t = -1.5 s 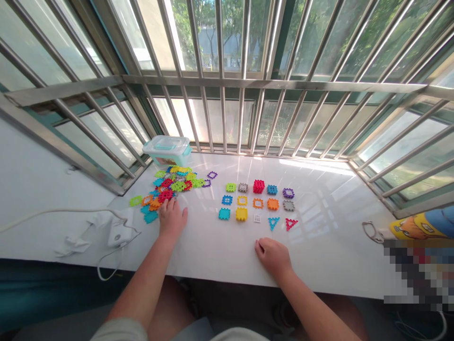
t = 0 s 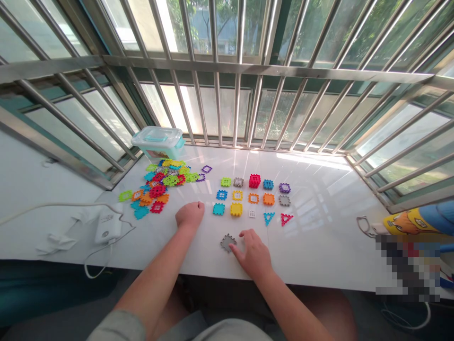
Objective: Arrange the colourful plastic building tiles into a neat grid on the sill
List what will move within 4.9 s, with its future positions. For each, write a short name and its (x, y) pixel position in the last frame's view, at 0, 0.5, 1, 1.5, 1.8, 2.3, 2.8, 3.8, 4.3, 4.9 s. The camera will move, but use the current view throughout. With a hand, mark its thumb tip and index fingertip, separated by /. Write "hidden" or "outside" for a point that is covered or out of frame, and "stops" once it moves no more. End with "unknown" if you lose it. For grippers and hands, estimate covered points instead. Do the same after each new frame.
grey solid square tile: (228, 243) (243, 243) (243, 242) (273, 218) (286, 201) stops
left hand: (198, 204)/(198, 210) (198, 204)/(198, 210) (198, 204)/(198, 210) (198, 204)/(198, 210) (198, 203)/(198, 210) (198, 204)/(198, 210) (198, 204)/(198, 210) (198, 203)/(198, 210) (198, 203)/(198, 210) (189, 202)/(175, 194)
right hand: (234, 245)/(241, 238) (245, 252)/(244, 231) (242, 248)/(246, 232) (269, 222)/(280, 211) (283, 204)/(295, 194) (283, 202)/(292, 191) (282, 201)/(291, 191) (281, 201)/(288, 192) (249, 237)/(253, 240) (243, 242)/(248, 246)

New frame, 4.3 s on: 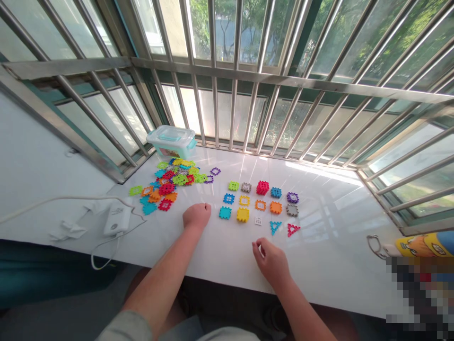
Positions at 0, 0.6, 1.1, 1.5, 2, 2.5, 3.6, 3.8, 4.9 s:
orange solid square tile: (172, 197) (172, 197) (192, 200) (203, 219) (207, 234) (222, 242) (267, 230) (278, 214) (276, 207)
left hand: (205, 204)/(204, 211) (196, 202)/(183, 193) (196, 200)/(191, 197) (195, 198)/(200, 204) (201, 201)/(202, 206) stops
right hand: (255, 244)/(258, 248) (248, 249)/(252, 254) (249, 248)/(252, 253) (249, 248)/(252, 254) (225, 259)/(221, 247) (225, 254)/(223, 251) (265, 235)/(273, 230) (274, 216)/(285, 215) (273, 207)/(283, 206)

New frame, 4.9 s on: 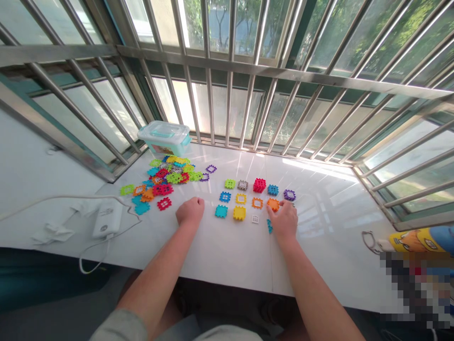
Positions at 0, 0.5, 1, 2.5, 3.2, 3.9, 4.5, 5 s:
red square window tile: (165, 203) (165, 203) (164, 204) (209, 229) (241, 241) (254, 217) (262, 183) (260, 182)
right hand: (270, 205)/(280, 203) (265, 213)/(271, 212) (240, 239)/(245, 246) (215, 247)/(206, 234) (245, 250)/(248, 236) (254, 224)/(261, 216) (262, 185)/(269, 181) (259, 185)/(267, 181)

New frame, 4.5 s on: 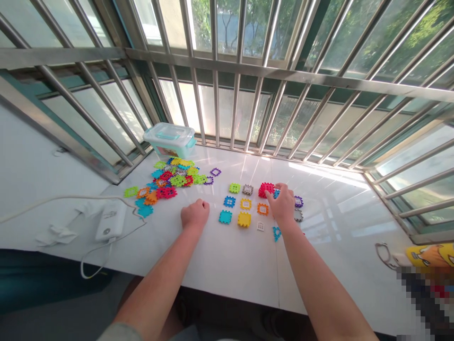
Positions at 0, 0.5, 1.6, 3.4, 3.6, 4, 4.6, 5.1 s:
red square window tile: hidden hidden (197, 194) (197, 194) (197, 194) (197, 194) (199, 197) (203, 223)
left hand: (203, 204)/(201, 207) (202, 203)/(201, 207) (202, 203)/(202, 207) (168, 191)/(162, 184) (172, 196)/(172, 188) (198, 200)/(190, 186) (203, 200)/(199, 191) (197, 222)/(208, 229)
right hand: (268, 191)/(275, 186) (265, 191)/(273, 186) (232, 246)/(237, 256) (232, 244)/(236, 252) stops

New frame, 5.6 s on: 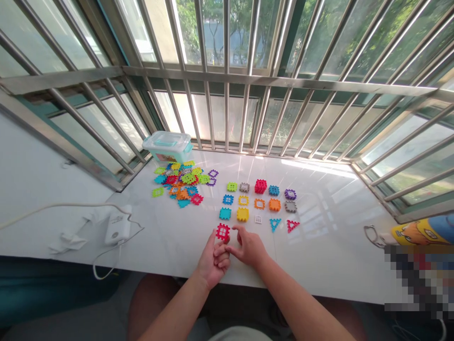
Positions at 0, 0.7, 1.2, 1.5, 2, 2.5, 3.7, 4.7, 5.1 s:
red square window tile: (223, 232) (227, 236) (216, 232) (207, 219) (210, 216) (213, 221) (219, 226) (216, 226) (223, 229)
left hand: (215, 230)/(224, 239) (222, 232)/(227, 246) (211, 229)/(220, 234) (202, 220)/(214, 220) (203, 217)/(218, 216) (208, 222)/(221, 222) (214, 227)/(225, 228) (213, 227)/(223, 226) (218, 230)/(229, 233)
right hand: (227, 246)/(233, 230) (229, 247)/(231, 234) (231, 244)/(235, 235) (225, 253)/(227, 244) (222, 270)/(225, 250) (285, 225)/(265, 226) (231, 271)/(242, 260) (228, 289)/(243, 248) (242, 266)/(250, 245)

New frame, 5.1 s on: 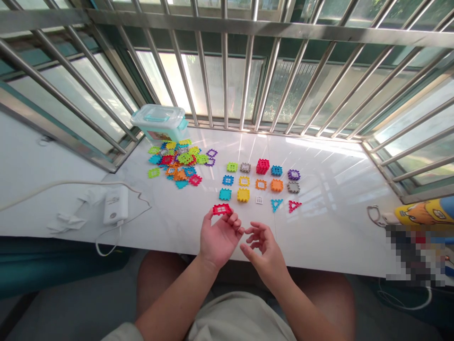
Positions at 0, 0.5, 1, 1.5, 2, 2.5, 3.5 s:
red square window tile: (222, 209) (245, 234) (243, 209) stops
left hand: (217, 211)/(229, 214) (237, 229)/(250, 234) (188, 210)/(208, 202) (162, 214)/(184, 206) (135, 200)/(167, 192) (133, 199)/(165, 191) (214, 183)/(212, 203)
right hand: (242, 245)/(250, 225) (244, 242)/(244, 232) (258, 229)/(256, 229) (256, 231)/(254, 230) (256, 231)/(255, 229) (256, 231)/(254, 229) (254, 230)/(250, 217)

